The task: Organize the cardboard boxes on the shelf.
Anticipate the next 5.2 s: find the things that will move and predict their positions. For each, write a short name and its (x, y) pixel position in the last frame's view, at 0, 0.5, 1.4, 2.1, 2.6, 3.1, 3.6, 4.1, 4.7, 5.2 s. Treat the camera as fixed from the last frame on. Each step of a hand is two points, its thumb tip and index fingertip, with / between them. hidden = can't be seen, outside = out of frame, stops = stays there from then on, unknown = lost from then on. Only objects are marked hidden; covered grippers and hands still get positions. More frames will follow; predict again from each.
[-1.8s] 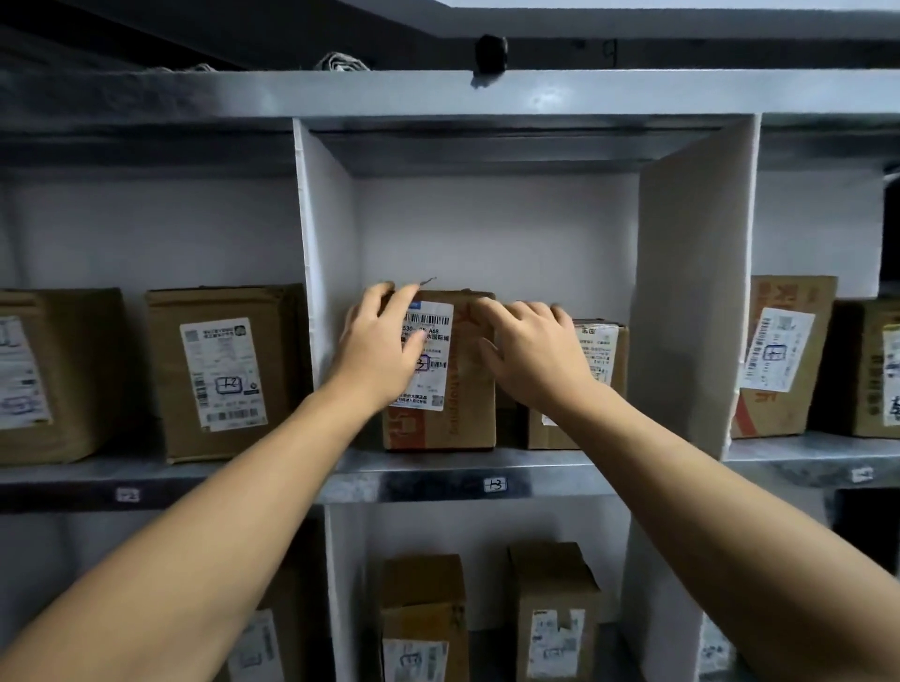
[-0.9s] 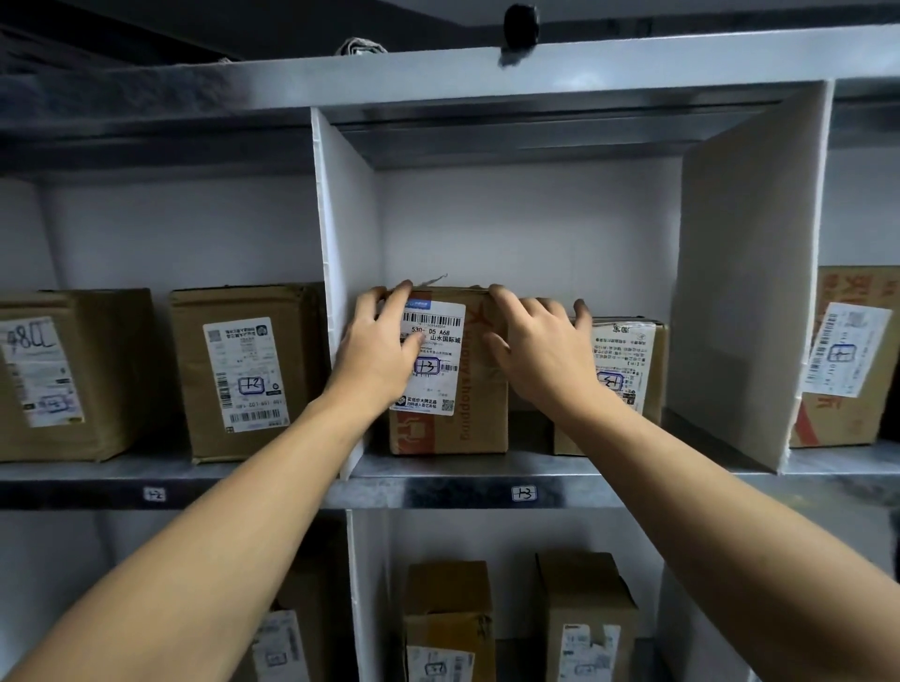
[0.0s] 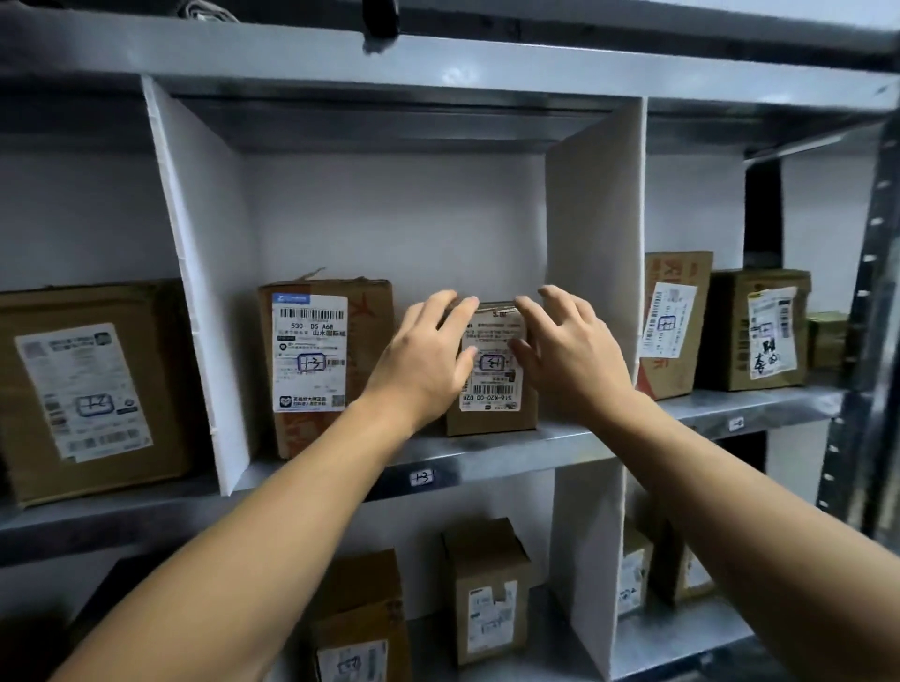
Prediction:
cardboard box with bold black handwriting on label: (759, 329) (759, 329) (759, 329) (759, 329) (759, 329) (759, 329) (759, 329) (766, 331) (781, 326) (821, 332)
left hand: (473, 343)/(468, 294) (482, 339)/(469, 295) (501, 364)/(486, 319) (718, 347)/(689, 288) (738, 273)/(714, 225) (690, 268)/(659, 234) (705, 256)/(670, 232) (769, 297)/(752, 263) (770, 307)/(755, 268) (755, 459)/(733, 411)
right hand: (516, 346)/(526, 303) (515, 340)/(515, 299) (574, 371)/(566, 329) (765, 362)/(771, 316) (753, 281)/(749, 245) (699, 278)/(689, 249) (746, 263)/(735, 235) (784, 298)/(772, 269) (800, 308)/(798, 270) (785, 449)/(775, 413)

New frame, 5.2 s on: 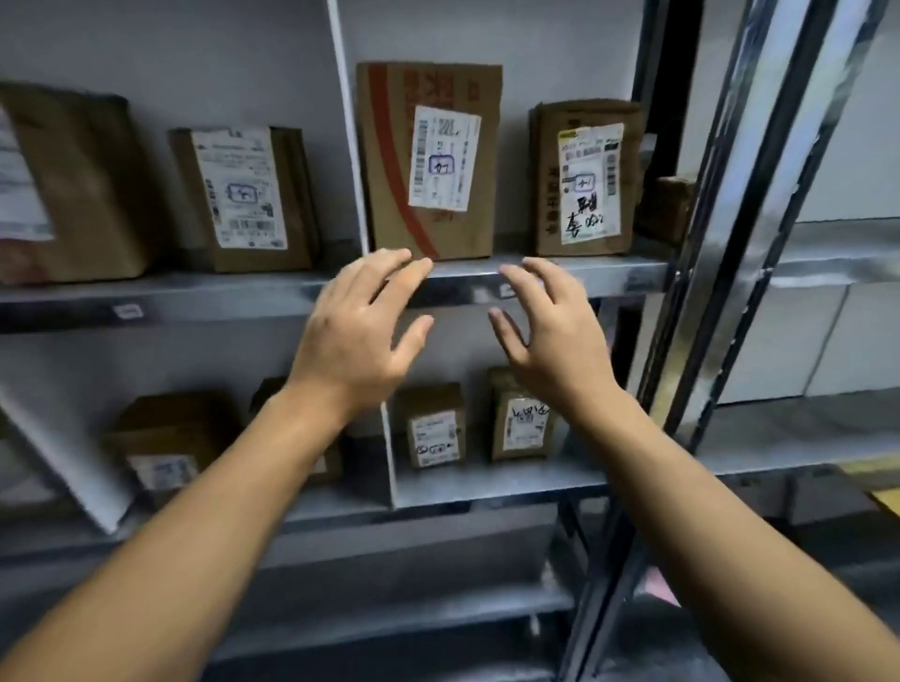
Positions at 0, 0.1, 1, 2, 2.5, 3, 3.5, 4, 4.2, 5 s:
left hand: (423, 317)/(418, 263) (345, 376)/(337, 322) outside outside outside outside outside outside outside outside
right hand: (497, 314)/(509, 277) (427, 367)/(437, 327) outside outside outside outside outside outside outside outside

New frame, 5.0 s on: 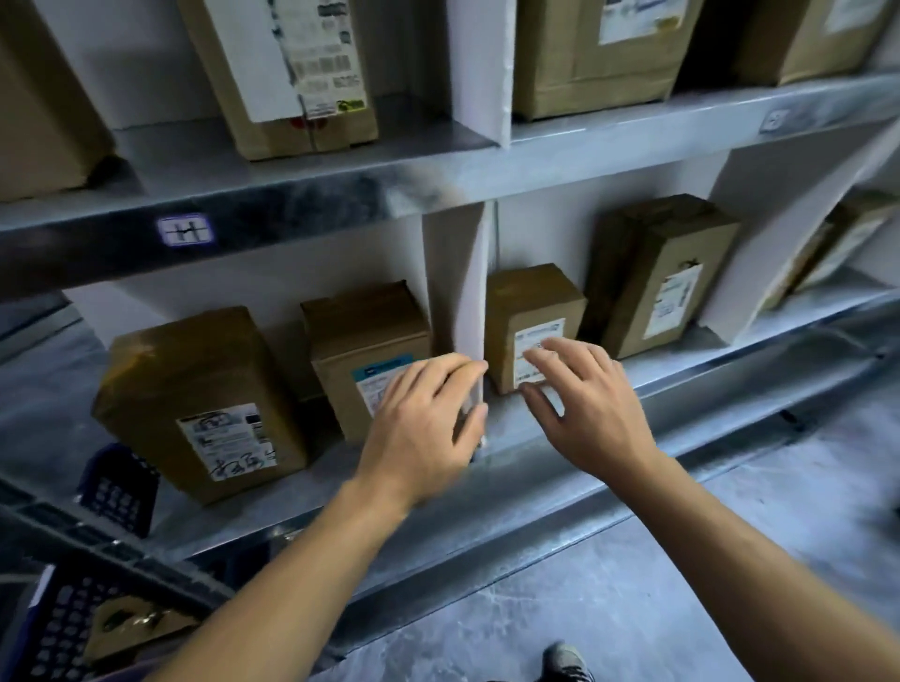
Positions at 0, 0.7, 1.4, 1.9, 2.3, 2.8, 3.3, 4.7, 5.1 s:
tall cardboard box with writing on top: (661, 276) (661, 278) (666, 271) (664, 273) (673, 271) (680, 270) stops
orange-brown taped cardboard box: (790, 274) (790, 274) (790, 274) (790, 274) (790, 274) (790, 274) (790, 274) (761, 260) (755, 261)
left hand: (478, 403)/(478, 363) (557, 309)/(538, 271) (617, 279)/(584, 247) (683, 251)/(669, 230) (684, 255)/(668, 226) (677, 290)/(655, 255) (815, 344)/(783, 307) (823, 236)/(799, 218) (825, 235)/(798, 216)
right hand: (529, 381)/(533, 357) (662, 253)/(671, 221) (678, 245)/(673, 220) (711, 238)/(703, 219) (710, 236)/(709, 211) (710, 262)/(708, 237) (847, 329)/(832, 307) (850, 237)/(844, 215) (856, 231)/(848, 211)

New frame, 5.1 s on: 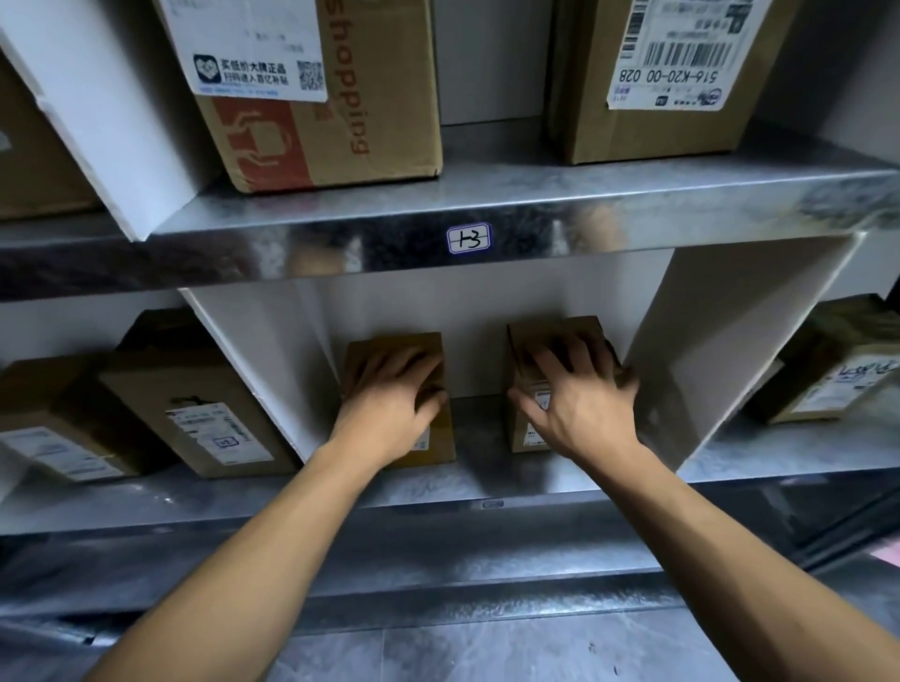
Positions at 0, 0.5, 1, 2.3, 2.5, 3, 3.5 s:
tiny cardboard box with scribbled label: hidden (753, 399) (753, 399) (703, 376) (699, 375) (726, 381) (739, 382)
dark taped cardboard box with handwritten label: (832, 361) (832, 361) (832, 361) (853, 359) (873, 361) (892, 361) outside
left hand: (442, 393)/(435, 353) (456, 424)/(447, 378) (608, 530)/(597, 464) (770, 369)/(735, 336) (772, 365)/(736, 335) (806, 374)/(762, 344) (816, 359)/(778, 337)
right hand: (514, 395)/(535, 358) (533, 410)/(553, 374) (705, 548)/(721, 503) (838, 368)/(836, 328) (859, 369)/(857, 329) (879, 375)/(878, 331) outside

